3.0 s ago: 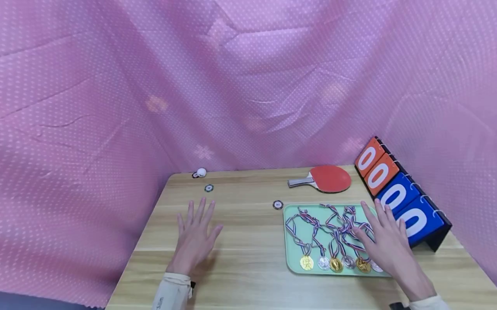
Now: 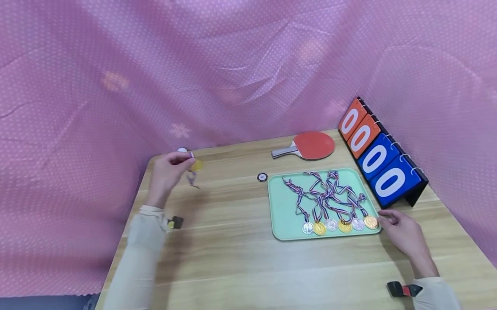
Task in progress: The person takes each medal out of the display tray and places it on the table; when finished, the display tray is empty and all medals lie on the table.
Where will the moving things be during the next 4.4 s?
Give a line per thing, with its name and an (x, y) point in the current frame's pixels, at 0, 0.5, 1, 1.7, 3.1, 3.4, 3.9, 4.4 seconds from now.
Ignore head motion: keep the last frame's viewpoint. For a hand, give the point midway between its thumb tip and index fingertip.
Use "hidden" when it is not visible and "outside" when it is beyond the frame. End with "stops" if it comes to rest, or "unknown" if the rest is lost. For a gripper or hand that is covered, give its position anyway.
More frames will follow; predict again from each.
gold medal with striped ribbon: (197, 165) (173, 223) (170, 245) stops
left hand: (192, 159) (171, 212) (170, 236) (169, 232) (301, 225) (305, 224) (302, 223) (295, 217)

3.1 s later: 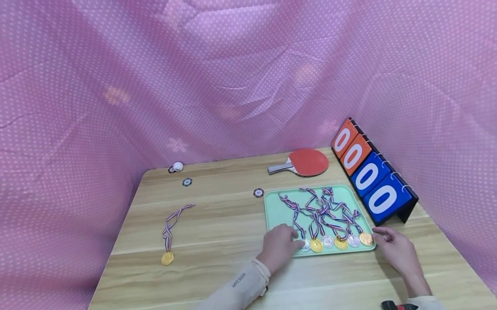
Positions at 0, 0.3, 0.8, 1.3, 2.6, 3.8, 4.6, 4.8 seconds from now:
silver medal with striped ribbon: (305, 245) (305, 245) (305, 245) (297, 240) (190, 231) (185, 256) stops
left hand: (298, 239) (302, 239) (300, 238) (293, 231) (185, 222) (182, 247) (290, 238) (303, 240)

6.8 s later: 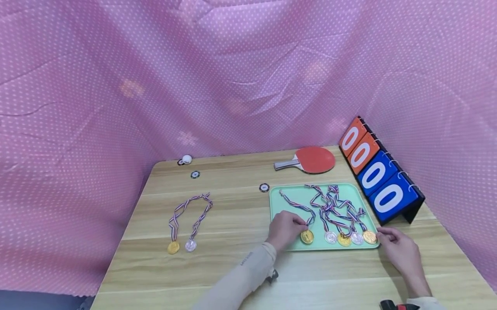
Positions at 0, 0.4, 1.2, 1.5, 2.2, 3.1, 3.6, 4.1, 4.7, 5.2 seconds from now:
gold medal with striped ribbon: (307, 236) (290, 219) (222, 167) (215, 195) (209, 236) (207, 242) stops
left hand: (304, 227) (285, 210) (217, 161) (210, 187) (205, 226) (204, 232) (211, 209) (280, 212) (321, 232) (322, 230)

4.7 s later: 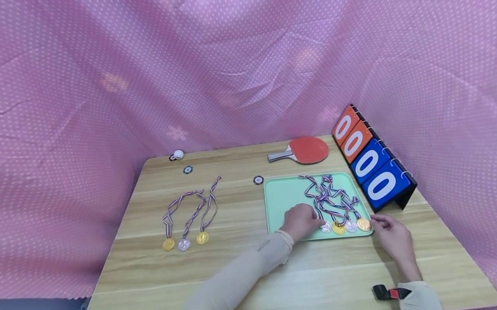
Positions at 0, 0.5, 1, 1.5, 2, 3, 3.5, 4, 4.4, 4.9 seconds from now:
silver medal with striped ribbon: (326, 226) (325, 226) (312, 222) (290, 201) (241, 164) (216, 236) stops
left hand: (316, 223) (316, 221) (308, 215) (284, 194) (234, 158) (212, 225) (212, 229) (234, 211) (297, 218) (334, 221)

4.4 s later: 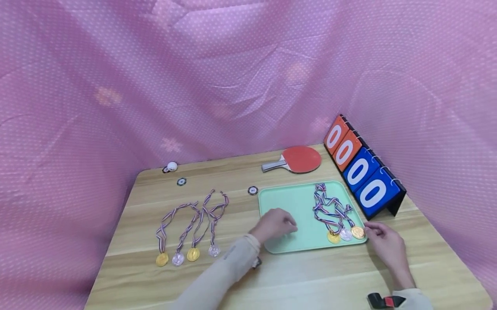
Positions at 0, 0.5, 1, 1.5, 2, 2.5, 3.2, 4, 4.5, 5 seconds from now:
gold medal with striped ribbon: (333, 237) (333, 237) (329, 236) (311, 221) (250, 181) (230, 214) (230, 247) stops
left hand: (293, 227) (328, 229) (325, 228) (305, 214) (247, 178) (227, 204) (227, 233) (312, 226) (330, 226) (337, 225)

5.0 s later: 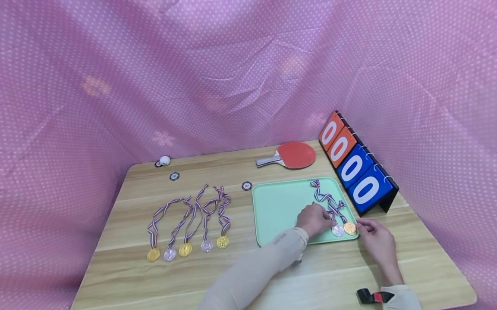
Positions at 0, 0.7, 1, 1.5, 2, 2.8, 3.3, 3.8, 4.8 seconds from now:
silver medal with striped ribbon: (338, 230) (336, 230) (330, 229) (326, 231) (306, 222) (258, 190) (234, 200) (236, 222) (238, 239)
left hand: (329, 222) (330, 222) (327, 220) (321, 221) (304, 214) (254, 182) (229, 192) (232, 215) (235, 224)

